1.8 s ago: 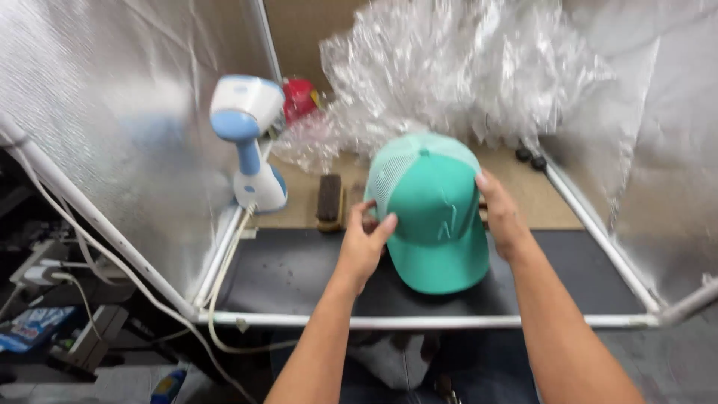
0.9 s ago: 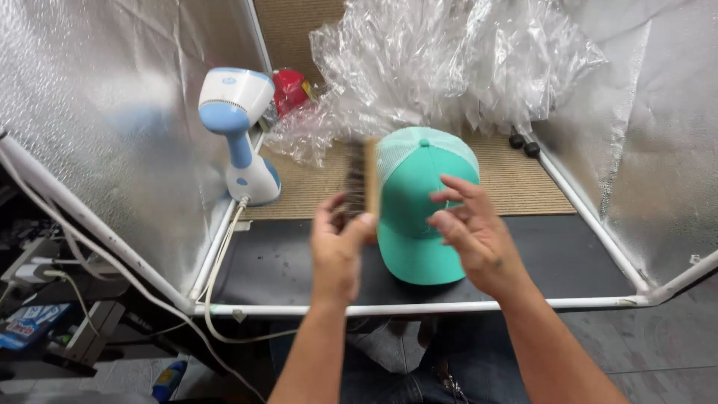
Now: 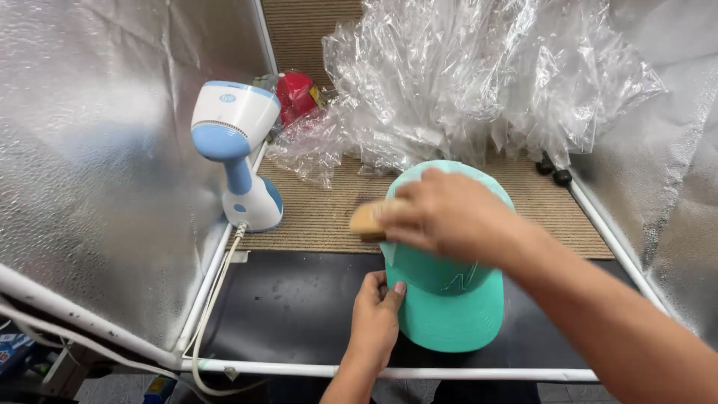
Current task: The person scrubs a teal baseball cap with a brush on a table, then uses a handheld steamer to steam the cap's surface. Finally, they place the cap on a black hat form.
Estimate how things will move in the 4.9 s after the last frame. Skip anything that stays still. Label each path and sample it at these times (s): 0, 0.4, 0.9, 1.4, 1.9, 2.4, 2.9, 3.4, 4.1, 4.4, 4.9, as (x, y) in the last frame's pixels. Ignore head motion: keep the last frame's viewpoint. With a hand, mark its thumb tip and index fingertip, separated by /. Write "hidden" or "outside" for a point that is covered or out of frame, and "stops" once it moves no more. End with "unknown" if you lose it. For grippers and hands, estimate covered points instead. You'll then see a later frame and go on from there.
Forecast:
teal mesh baseball cap: (447, 260) (434, 250) (427, 252) (421, 273) (425, 252) (424, 257) (426, 255) (447, 220) (444, 225) (439, 217) (438, 220)
wooden brush with dark bristles: (376, 220) (369, 146) (433, 106) (402, 107) (469, 145) (510, 185) (516, 203) (525, 153) stops
white and blue handheld steamer: (238, 159) (238, 159) (238, 159) (238, 159) (238, 159) (238, 159) (238, 159) (238, 159) (228, 169) (250, 162) (323, 146)
left hand: (399, 284)/(399, 279) (390, 281)/(390, 275) (383, 300)/(381, 297) (381, 303)/(379, 296) (378, 297)/(378, 289) (380, 295)/(380, 288) (377, 292)/(361, 281) (412, 254)/(366, 218) (256, 174)/(202, 175) (261, 164)/(235, 147) (360, 156)/(355, 143)
right hand: (385, 237)/(386, 225) (380, 176)/(399, 187) (450, 135)/(441, 124) (415, 201)/(403, 178) (478, 160)/(469, 158) (525, 223)/(525, 206) (536, 207)/(552, 206) (504, 209)/(504, 178) (496, 166)/(478, 162) (473, 174)/(464, 162) (466, 165)/(454, 165)

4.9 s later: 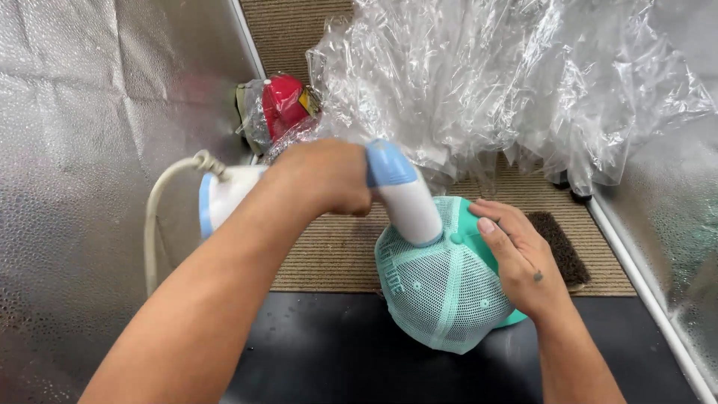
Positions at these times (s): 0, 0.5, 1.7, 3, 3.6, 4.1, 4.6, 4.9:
white and blue handheld steamer: (320, 189) (350, 171) (342, 175) (302, 186) (369, 154) (331, 182) (385, 149) (294, 209)
left hand: (361, 202)/(357, 179) (383, 177)/(383, 164) (389, 185)/(375, 163) (357, 204)/(340, 183) (411, 166)/(409, 153) (376, 194)/(369, 175) (424, 159)/(425, 148) (337, 223)/(324, 198)
right hand: (484, 216)/(469, 206) (486, 221)/(473, 205) (491, 222)/(473, 207) (505, 224)/(484, 204) (507, 228)/(488, 206) (510, 231)/(489, 208) (514, 227)/(495, 206) (509, 230)/(489, 209)

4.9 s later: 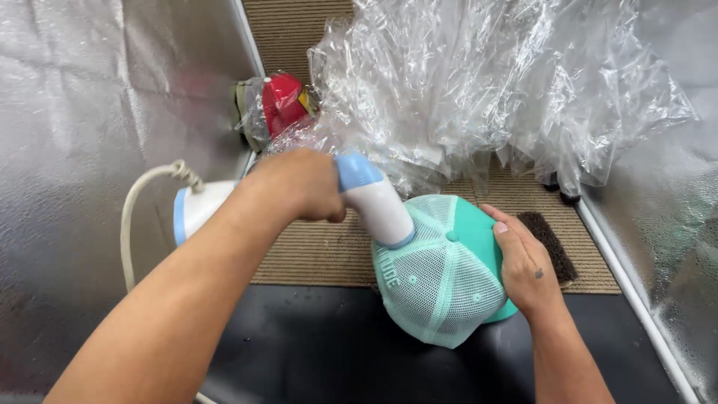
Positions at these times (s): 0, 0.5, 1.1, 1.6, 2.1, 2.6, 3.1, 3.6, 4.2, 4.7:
teal mesh baseball cap: (442, 269) (450, 267) (471, 254) (465, 262) (464, 259) (463, 259) (463, 259) (464, 258) (462, 259) (486, 262)
white and blue handheld steamer: (294, 200) (318, 270) (403, 348) (320, 320) (331, 338) (322, 338) (322, 338) (320, 313) (324, 263) (350, 292)
left hand: (336, 214)/(323, 191) (354, 248)/(347, 229) (429, 363)/(436, 316) (347, 330)/(327, 278) (366, 316)/(354, 277) (365, 308)/(349, 314) (360, 309)/(345, 324) (363, 275)/(350, 286) (368, 239)/(362, 232) (400, 306)/(377, 272)
right hand: (501, 225)/(483, 205) (526, 293)/(527, 263) (501, 211)/(482, 202) (474, 208)/(464, 194) stops

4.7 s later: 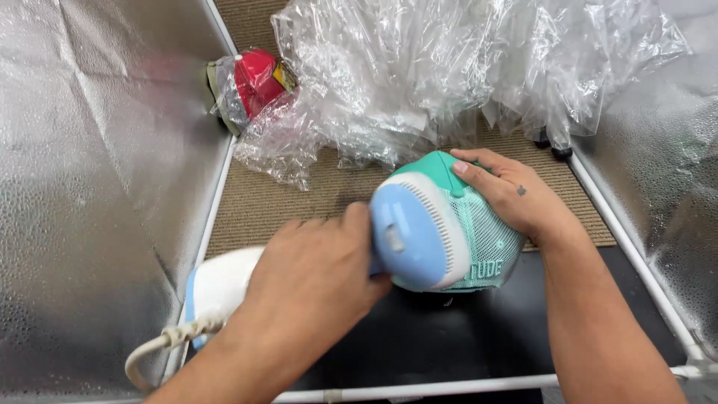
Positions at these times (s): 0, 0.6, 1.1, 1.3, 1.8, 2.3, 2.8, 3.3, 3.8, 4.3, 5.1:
teal mesh baseball cap: (471, 222) (457, 222) (446, 220) (447, 222) (449, 219) (452, 218) (450, 222) (447, 223) (446, 224) (445, 228) (449, 220)
white and blue handheld steamer: (331, 264) (309, 277) (320, 282) (304, 286) (326, 290) (357, 242) (298, 276) (296, 258) (318, 175) (373, 122) (251, 272)
left hand: (384, 274)/(357, 242) (346, 307)/(327, 264) (330, 277)/(334, 276) (314, 276)/(322, 278) (330, 286)/(335, 281) (400, 248)/(397, 221) (314, 281)/(306, 245) (319, 249)/(323, 246) (354, 183)/(336, 159) (407, 132)/(404, 113) (278, 256)/(269, 263)
right hand: (455, 165)/(450, 156) (459, 161)/(450, 153) (457, 164)/(450, 151) (455, 163)/(449, 152) (458, 165)/(450, 152) (459, 166)/(449, 152) (459, 163)/(449, 152) (458, 161)/(449, 152) (469, 150)/(452, 151) (484, 150)/(460, 152) (490, 147)/(457, 153)

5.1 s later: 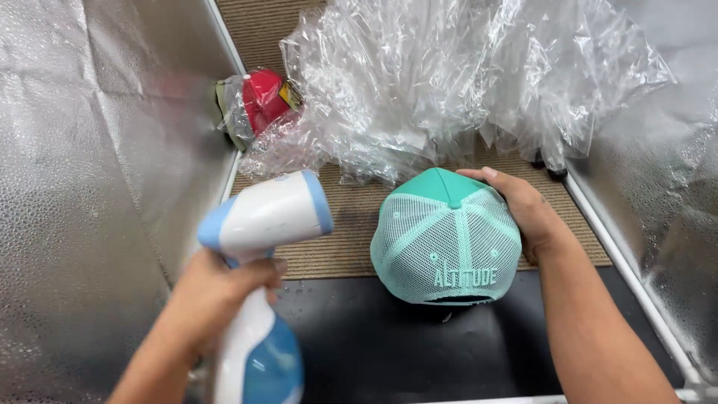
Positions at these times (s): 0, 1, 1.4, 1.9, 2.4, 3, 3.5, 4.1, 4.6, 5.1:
white and blue handheld steamer: (254, 286) (359, 320) (335, 261) (303, 206) (312, 184) (316, 151) (288, 200) (307, 305) (314, 306) (312, 291)
left hand: (280, 272)/(271, 278) (380, 309)/(380, 279) (358, 237)/(350, 236) (354, 205)/(334, 182) (361, 183)/(344, 168) (352, 169)/(346, 143) (341, 202)/(317, 182) (346, 259)/(334, 276) (341, 257)/(338, 273) (336, 239)/(336, 259)
right hand: (485, 169)/(454, 175) (485, 185)/(462, 181) (496, 207)/(502, 196) (444, 156)/(437, 156) (443, 160)/(433, 161) (448, 159)/(435, 158) (446, 164)/(435, 161) stops

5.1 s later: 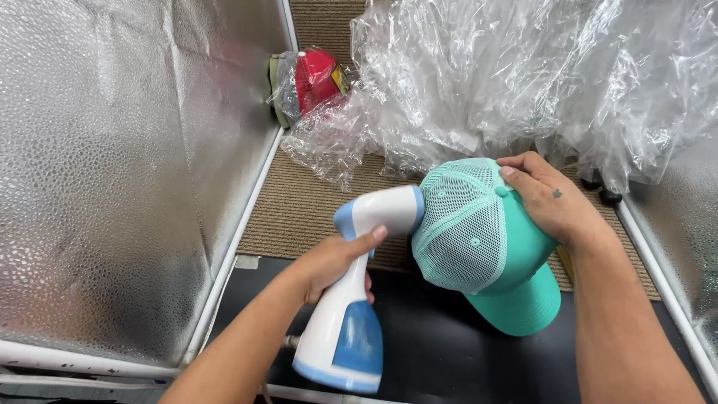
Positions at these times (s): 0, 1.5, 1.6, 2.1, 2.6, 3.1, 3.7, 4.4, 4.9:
white and blue handheld steamer: (350, 278) (348, 254) (366, 264) (352, 255) (393, 287) (324, 250) (348, 267) (385, 186) (358, 227)
left hand: (384, 230)/(374, 250) (369, 250)/(371, 240) (388, 265)/(388, 256) (372, 257)/(370, 257) (412, 284)/(416, 289) (336, 246)/(338, 243) (354, 275)/(360, 259) (436, 191)/(419, 180) (397, 225)/(389, 206)

